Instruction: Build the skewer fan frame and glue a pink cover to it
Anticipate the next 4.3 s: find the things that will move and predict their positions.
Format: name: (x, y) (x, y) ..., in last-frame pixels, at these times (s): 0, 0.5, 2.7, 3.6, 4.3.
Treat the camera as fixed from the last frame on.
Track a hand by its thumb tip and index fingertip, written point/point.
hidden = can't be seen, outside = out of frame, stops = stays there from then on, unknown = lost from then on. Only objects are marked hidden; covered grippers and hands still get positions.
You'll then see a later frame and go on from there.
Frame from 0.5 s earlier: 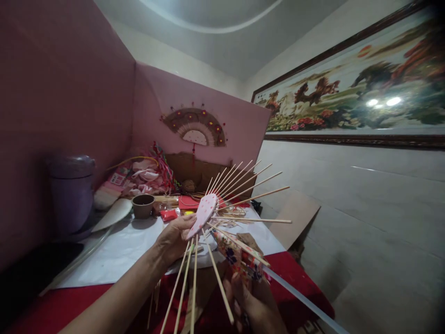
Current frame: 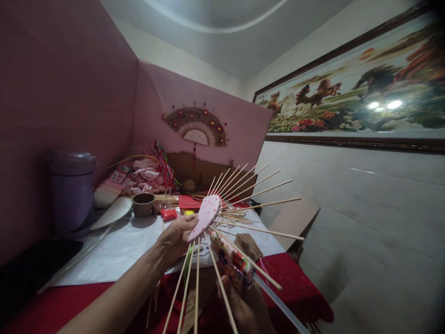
skewer fan frame with pink cover: (207, 214) (208, 214) (201, 211) hidden (199, 203)
floral-patterned hot glue gun: (233, 261) (231, 261) (261, 234) (249, 239) (253, 241)
left hand: (204, 224)/(210, 215) (204, 226)/(209, 218) (197, 220)/(198, 214) unknown
right hand: (221, 278)/(217, 286) (219, 283)/(221, 267) (259, 247)/(257, 238) (254, 240)/(252, 228) (205, 207)/(197, 207)

